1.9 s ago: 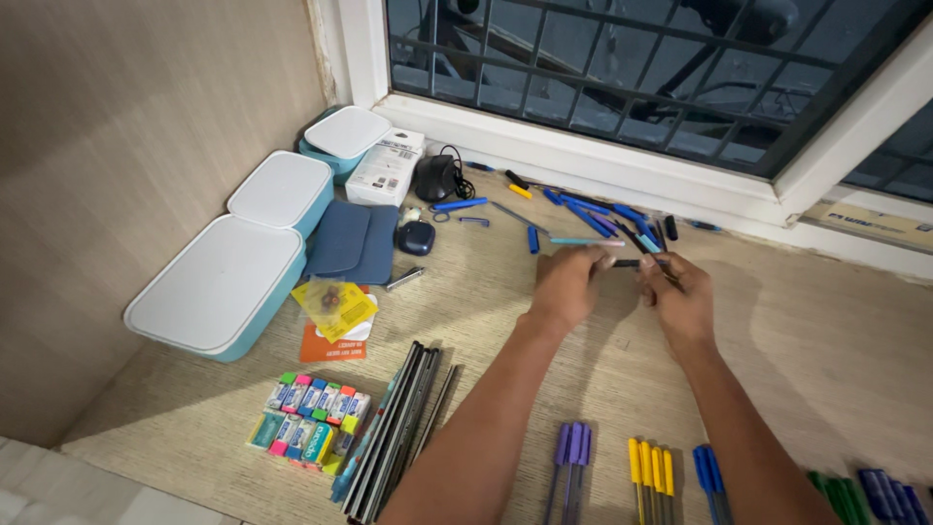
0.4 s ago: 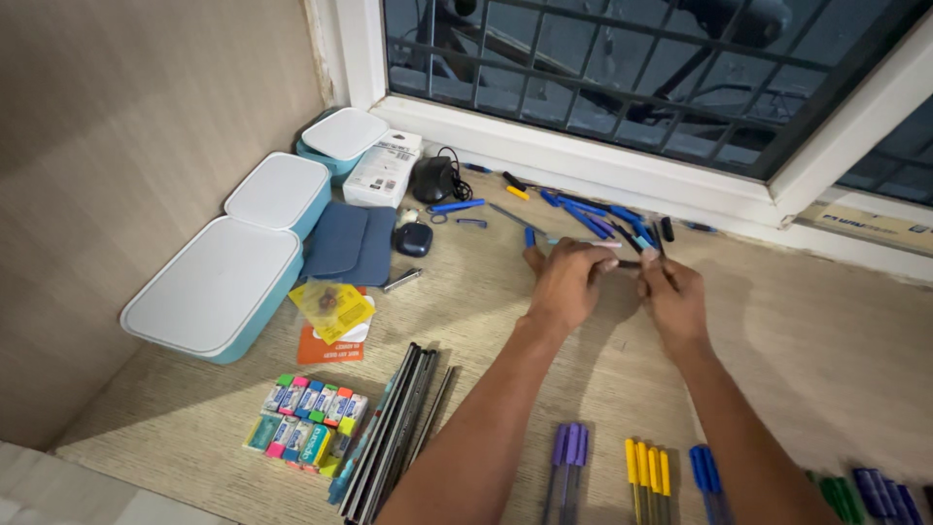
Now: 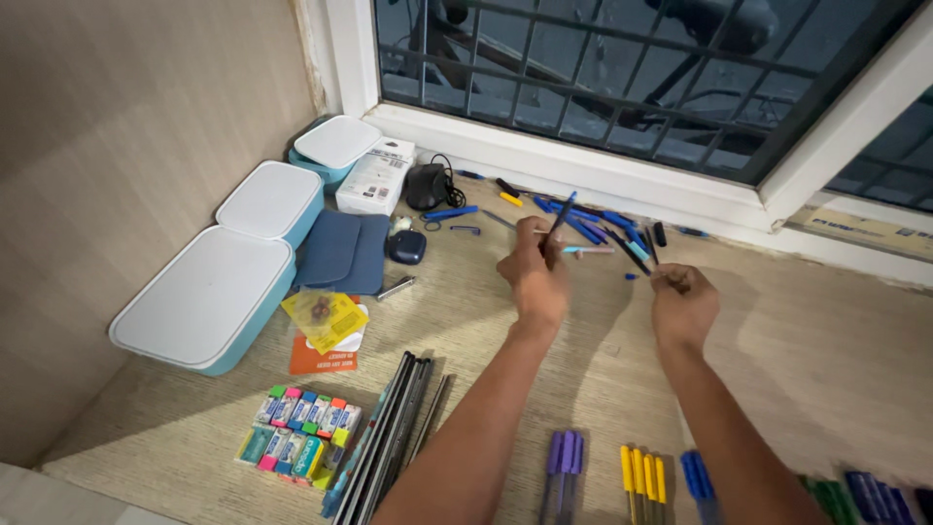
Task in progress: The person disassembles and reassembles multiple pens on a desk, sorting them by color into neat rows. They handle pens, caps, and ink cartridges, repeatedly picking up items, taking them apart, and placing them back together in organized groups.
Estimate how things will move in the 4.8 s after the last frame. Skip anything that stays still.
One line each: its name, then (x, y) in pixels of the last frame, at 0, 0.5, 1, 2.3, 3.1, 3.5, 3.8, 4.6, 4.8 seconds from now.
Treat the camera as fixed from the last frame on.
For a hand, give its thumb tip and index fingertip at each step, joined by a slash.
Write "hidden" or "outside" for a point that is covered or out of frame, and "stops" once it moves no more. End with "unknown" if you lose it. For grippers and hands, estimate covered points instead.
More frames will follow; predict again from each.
black pen: (558, 222) (547, 215) (572, 236) (610, 284) (783, 354) outside outside outside outside
black pen cap: (659, 233) (660, 232) (681, 253) (641, 281) (855, 350) outside outside outside outside
left hand: (557, 236)/(546, 223) (547, 229)/(545, 227) (574, 241)/(572, 227) (594, 287)/(600, 275) (610, 338)/(609, 333) outside outside outside (875, 434)/(877, 426)
right hand: (658, 277)/(659, 272) (662, 233)/(668, 222) (690, 258)/(697, 240) (627, 283)/(628, 273) (829, 348)/(876, 337) outside outside outside outside

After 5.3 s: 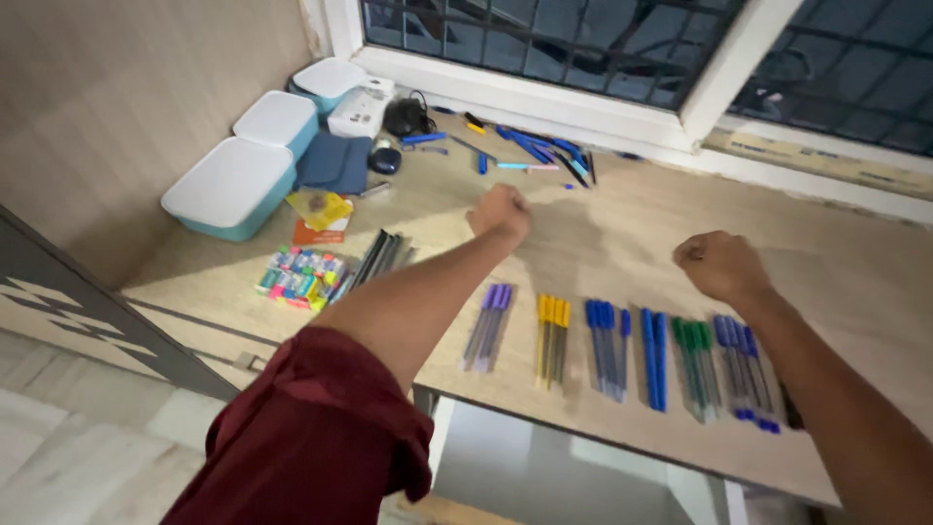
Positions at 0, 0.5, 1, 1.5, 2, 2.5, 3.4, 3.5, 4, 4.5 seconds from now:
thin dark ink refill: hidden hidden hidden hidden hidden hidden (559, 164) (559, 164) (585, 164) (580, 136)
left hand: (519, 206)/(519, 206) (503, 192)/(502, 189) (487, 165)/(487, 161) (483, 160)/(473, 140) (488, 152)/(476, 138) (488, 150)/(483, 138) (493, 137)/(493, 140) (496, 138)/(492, 140) (504, 144)/(502, 141) (508, 145)/(513, 137)
right hand: (682, 259)/(679, 256) (569, 230)/(587, 198) (559, 168)/(572, 144) (552, 158)/(551, 138) (528, 147)/(527, 141) (544, 129)/(544, 126) (582, 174)/(586, 169) (576, 177)/(583, 171) (595, 171)/(597, 174) (603, 160)/(601, 149)

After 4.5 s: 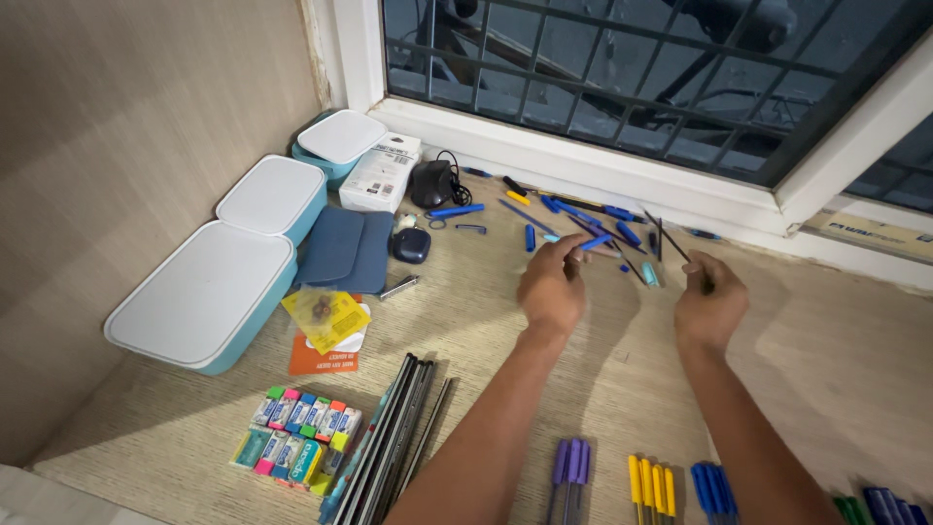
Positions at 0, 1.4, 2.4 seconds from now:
blue pen barrel: (592, 244) (581, 241) (609, 255)
thin dark ink refill: (668, 238) (650, 256) (656, 258)
left hand: (577, 249)/(582, 239) (573, 237)/(582, 239) (626, 256)/(624, 250)
right hand: (698, 270)/(695, 254) (697, 260)/(687, 257) (683, 258)/(677, 259)

